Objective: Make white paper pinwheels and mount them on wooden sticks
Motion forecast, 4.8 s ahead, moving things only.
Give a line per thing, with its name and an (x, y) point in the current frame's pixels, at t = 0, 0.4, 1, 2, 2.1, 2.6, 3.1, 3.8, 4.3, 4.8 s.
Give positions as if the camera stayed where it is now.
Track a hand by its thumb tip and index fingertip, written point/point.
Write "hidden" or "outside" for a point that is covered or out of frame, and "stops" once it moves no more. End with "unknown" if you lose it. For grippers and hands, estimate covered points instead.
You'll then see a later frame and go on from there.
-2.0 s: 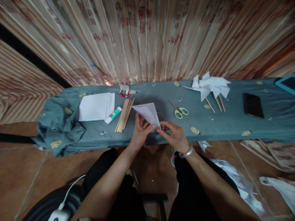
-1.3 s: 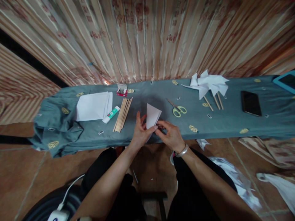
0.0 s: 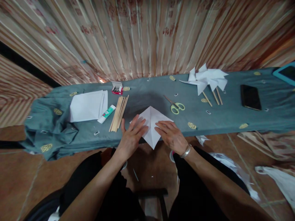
left hand: (137, 132)/(148, 128) (141, 134)/(146, 133) (140, 128)/(141, 117) unknown
right hand: (160, 132)/(153, 130) (163, 134)/(157, 133) (163, 124)/(163, 124) (163, 123)/(163, 120) (163, 123)/(162, 120) (163, 123)/(162, 119) (157, 124)/(158, 119) (166, 128)/(164, 128) (172, 127)/(169, 128) (166, 121)/(165, 117)

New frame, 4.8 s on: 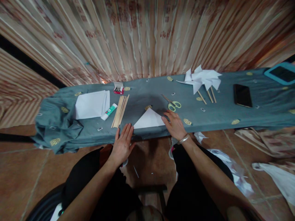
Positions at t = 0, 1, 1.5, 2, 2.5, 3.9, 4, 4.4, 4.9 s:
white square paper sheet: (150, 120) (148, 120) (148, 119) (148, 118) (150, 121) (145, 108) (145, 106) (135, 93) (128, 85)
green-handled scissors: (171, 104) (171, 104) (171, 104) (171, 104) (171, 104) (171, 104) (170, 105) (168, 107) (165, 113)
left hand: (133, 141)/(134, 127) (133, 141)/(133, 127) (133, 142)/(133, 128) (134, 141)/(133, 127) (134, 141)/(132, 127) (132, 105)/(132, 103) (130, 104)/(130, 101) (121, 97)/(121, 96) (114, 90)/(115, 88)
right hand: (163, 117)/(162, 114) (154, 119)/(154, 111) (155, 116)/(154, 112) (154, 113)/(152, 111) (152, 119)/(155, 119) (171, 108)/(173, 107) (171, 109)/(173, 107) (169, 113)/(169, 110) (167, 115)/(162, 114)

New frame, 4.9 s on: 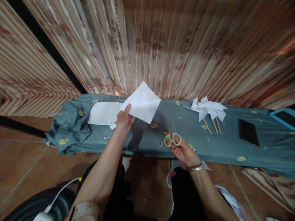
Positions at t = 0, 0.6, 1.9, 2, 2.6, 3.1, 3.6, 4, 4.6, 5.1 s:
white square paper sheet: (143, 103) (153, 107) (155, 108) (156, 108) (155, 107) (155, 107) (155, 108) (159, 111) (159, 111) (162, 113)
green-handled scissors: (172, 135) (163, 143) (161, 142) (161, 141) (161, 141) (161, 141) (161, 141) (163, 140) stops
left hand: (130, 105)/(131, 104) (141, 107)/(140, 107) (143, 108)/(141, 108) (143, 108)/(142, 108) (143, 108)/(141, 108) (142, 108)/(142, 108) (142, 108)/(142, 108) (146, 110)/(146, 110) (146, 110)/(146, 111) (149, 113)/(149, 112)
right hand: (174, 138)/(169, 136) (162, 148)/(155, 142) (161, 145)/(154, 140) (161, 145)/(154, 140) (159, 147)/(155, 140) (158, 146)/(154, 141) (159, 146)/(155, 141) (160, 144)/(156, 140) (160, 144)/(157, 140) (162, 142)/(159, 142)

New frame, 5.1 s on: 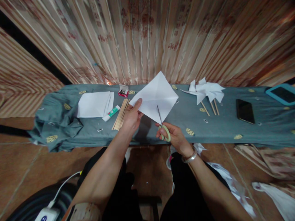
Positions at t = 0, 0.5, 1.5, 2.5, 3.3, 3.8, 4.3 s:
white square paper sheet: (157, 98) (158, 99) (158, 100) (155, 116) (160, 105) (146, 106) (133, 94)
green-handled scissors: (162, 125) (163, 126) (162, 125) (189, 116) (175, 109) (166, 108) (154, 129)
left hand: (143, 99)/(142, 98) (144, 100)/(144, 99) (144, 100)/(143, 99) (146, 108)/(143, 108) (153, 115)/(151, 109) (147, 113)/(143, 109) (135, 102)/(130, 99)
right hand: (159, 129)/(157, 129) (159, 128)/(159, 133) (158, 128)/(158, 132) (180, 122)/(182, 116) (164, 111)/(168, 108) (154, 112)/(158, 108) (146, 135)/(148, 128)

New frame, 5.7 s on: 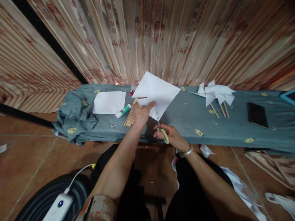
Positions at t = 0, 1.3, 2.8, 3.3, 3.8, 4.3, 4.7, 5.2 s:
white square paper sheet: (154, 95) (151, 94) (156, 97) (157, 99) stops
left hand: (156, 102)/(151, 99) (153, 101)/(149, 98) (156, 107)/(153, 104) (157, 108)/(154, 104) stops
right hand: (155, 133)/(153, 131) (153, 133)/(153, 132) (154, 129)/(155, 130) (155, 128)/(156, 128) (156, 128)/(158, 128) (155, 131)/(156, 125) stops

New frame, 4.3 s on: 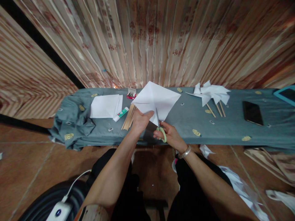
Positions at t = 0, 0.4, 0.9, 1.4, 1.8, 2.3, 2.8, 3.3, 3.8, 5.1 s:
white square paper sheet: (154, 103) (154, 102) (154, 102) (155, 102) (154, 102) (146, 102) (162, 127) (158, 116) (156, 107) (151, 101)
green-handled scissors: (159, 126) (159, 126) (160, 126) (160, 126) (160, 126) (165, 136) (186, 118) (185, 115) (181, 113) (165, 131)
left hand: (154, 112)/(152, 107) (154, 112)/(151, 107) (154, 112)/(152, 108) (154, 112)/(152, 108) (154, 112)/(152, 107) (146, 111)/(143, 106) (153, 136)/(154, 134) (144, 115)/(147, 114) (162, 116)/(157, 112) (155, 111)/(149, 103)
right hand: (152, 134)/(154, 127) (152, 132)/(155, 128) (153, 130)/(155, 127) (153, 130)/(156, 128) (153, 131)/(156, 128) (159, 143)/(161, 143) (184, 118)/(177, 118) (173, 118)/(175, 115) (170, 113)/(173, 113) (161, 134)/(158, 136)

